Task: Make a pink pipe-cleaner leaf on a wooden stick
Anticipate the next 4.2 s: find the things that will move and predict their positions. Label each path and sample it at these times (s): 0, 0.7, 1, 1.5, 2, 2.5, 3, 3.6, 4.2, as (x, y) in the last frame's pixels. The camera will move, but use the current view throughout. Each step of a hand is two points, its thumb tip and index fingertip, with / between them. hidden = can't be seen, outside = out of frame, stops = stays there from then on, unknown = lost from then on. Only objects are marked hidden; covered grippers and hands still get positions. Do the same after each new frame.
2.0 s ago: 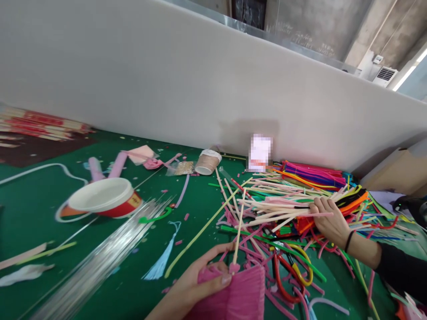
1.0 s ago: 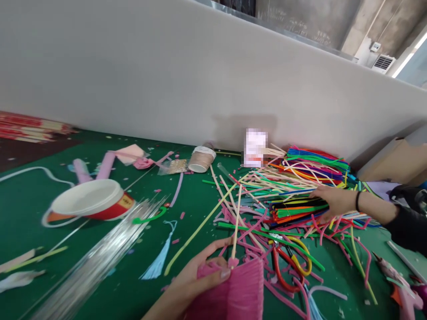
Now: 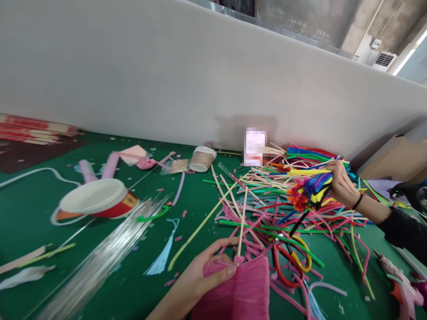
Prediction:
pink pipe-cleaner leaf on a wooden stick: (236, 290) (235, 290) (233, 294) (234, 300) (232, 303) outside outside outside outside
bundle of multicolored pipe cleaners: (314, 188) (329, 193) (303, 156) (304, 191) (302, 176) (310, 191) stops
left hand: (239, 264)/(240, 242) (237, 263)/(239, 242) (238, 263)/(239, 242) (239, 264)/(239, 242) (242, 264)/(238, 243) (245, 269)/(242, 243) (247, 269)/(243, 242) (246, 271)/(242, 241) (247, 273)/(245, 240)
right hand: (324, 181)/(323, 174) (329, 180)/(327, 173) (318, 165)/(322, 150) (321, 207)/(323, 209) (328, 186)/(314, 173) (326, 206)/(325, 206) (333, 245)/(324, 234) (331, 198)/(323, 195) (327, 191)/(328, 192)

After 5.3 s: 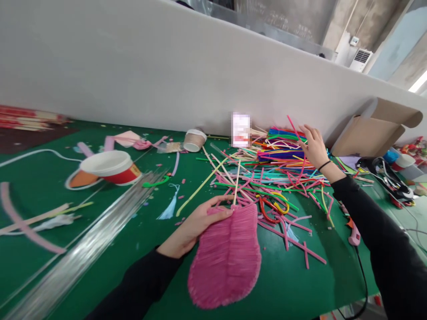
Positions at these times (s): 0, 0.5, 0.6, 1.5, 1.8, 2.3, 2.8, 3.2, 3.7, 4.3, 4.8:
pink pipe-cleaner leaf on a wooden stick: (228, 251) (229, 251) (229, 251) (229, 251) (229, 251) (229, 251) (228, 248) (228, 250) (228, 251) (230, 251) (203, 191)
handful of loose colored pipe cleaners: hidden hidden hidden (294, 158) (298, 147) (296, 155) (288, 134) (287, 133) (288, 142) (288, 142) hidden
left hand: (237, 209)/(236, 198) (236, 210)/(236, 198) (236, 209)/(236, 197) (236, 209)/(236, 198) (236, 210)/(236, 198) (236, 210)/(236, 198) (236, 208)/(235, 198) (237, 209)/(236, 198) (236, 209)/(235, 198) (238, 210)/(237, 198) (180, 166)/(175, 162)
right hand: (300, 141)/(298, 133) (302, 162)/(293, 153) (302, 157)/(293, 153) (295, 161)/(293, 162) (306, 145)/(299, 143) (303, 160)/(301, 156) (303, 140)/(302, 137) (299, 142)/(299, 138) (289, 153)/(290, 139) (302, 189)/(302, 192) (302, 190)/(303, 181)

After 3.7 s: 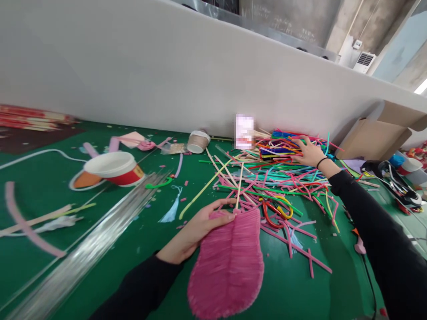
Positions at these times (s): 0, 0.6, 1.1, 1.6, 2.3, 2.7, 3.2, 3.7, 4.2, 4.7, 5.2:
pink pipe-cleaner leaf on a wooden stick: (230, 257) (232, 258) (205, 194) (223, 194) (259, 209) (265, 221) (263, 255) (264, 262) (263, 270) (261, 272) (265, 279)
left hand: (238, 213)/(237, 201) (241, 214)/(239, 201) (183, 169)/(178, 164) (210, 166)/(202, 159) (264, 192)/(258, 176) (269, 199)/(265, 194) (280, 227)/(282, 208) (280, 234)/(282, 209) (280, 231)/(282, 206) (276, 228)/(280, 202) (275, 233)/(279, 204)
right hand: (293, 156)/(294, 142) (305, 193)/(305, 196) (306, 194)/(307, 185) (273, 227)/(276, 222) (278, 217)/(274, 214) (292, 203)/(285, 201) (282, 224)/(282, 226) (283, 223)/(281, 225) (284, 231)/(280, 218) (281, 229)/(272, 221) (282, 229)/(274, 228)

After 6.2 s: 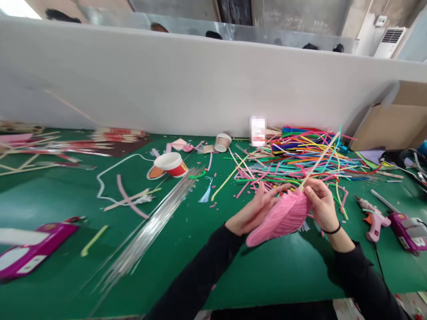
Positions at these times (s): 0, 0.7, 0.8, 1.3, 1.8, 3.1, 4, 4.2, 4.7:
pink pipe-cleaner leaf on a wooden stick: (282, 217) (305, 236) (299, 226) (281, 227) (281, 230) (281, 238) (281, 242) stops
left hand: (262, 182)/(292, 188) (304, 220)/(291, 181) (300, 214)/(287, 184) (285, 198)/(277, 174) (288, 201)/(281, 179) (288, 203)/(283, 182) (287, 211)/(282, 185) stops
right hand: (306, 188)/(305, 182) (293, 198)/(293, 183) (299, 190)/(292, 185) (294, 195)/(297, 183) (292, 199)/(286, 196) (291, 202)/(284, 197) (288, 207)/(286, 205) stops

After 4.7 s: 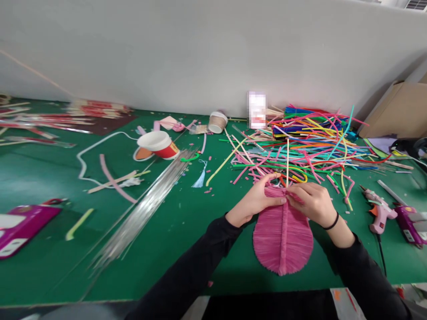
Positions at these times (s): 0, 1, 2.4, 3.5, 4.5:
pink pipe-cleaner leaf on a wooden stick: (284, 232) (280, 232) (282, 226) (282, 226) (283, 218)
left hand: (289, 199)/(283, 174) (289, 194)/(285, 173) (289, 196)/(288, 189) (288, 193)/(286, 181) (282, 190)/(280, 177)
right hand: (289, 195)/(285, 193) (290, 194)/(285, 192) (298, 183)/(297, 185) (289, 193)/(290, 180) (298, 185)/(294, 178)

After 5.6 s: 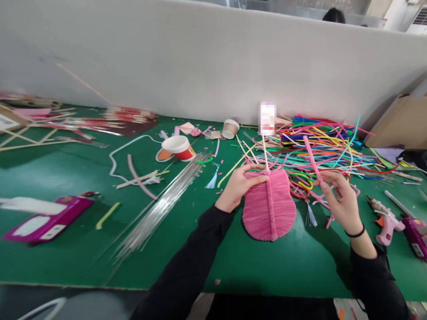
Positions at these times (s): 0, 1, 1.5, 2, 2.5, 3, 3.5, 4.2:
pink pipe-cleaner leaf on a wooden stick: (270, 204) (277, 212) (278, 213) (278, 211) (275, 207) (262, 211) (261, 212) (260, 220)
pink pipe cleaner: (318, 176) (340, 196) (335, 198) (306, 186) (304, 181) (287, 197) (266, 217) (274, 214)
left hand: (269, 176)/(266, 168) (273, 180)/(275, 176) (276, 181)/(277, 178) (275, 179)/(274, 172) (270, 176)/(271, 172) (260, 176)/(263, 176) (259, 177)/(264, 175) (263, 181)/(267, 179)
right hand: (323, 184)/(320, 177) (302, 195)/(299, 190) (290, 200)/(285, 192) (297, 192)/(292, 184) (304, 188)/(300, 182) (296, 191)/(288, 179) (273, 211)/(263, 203) (281, 194)/(279, 177)

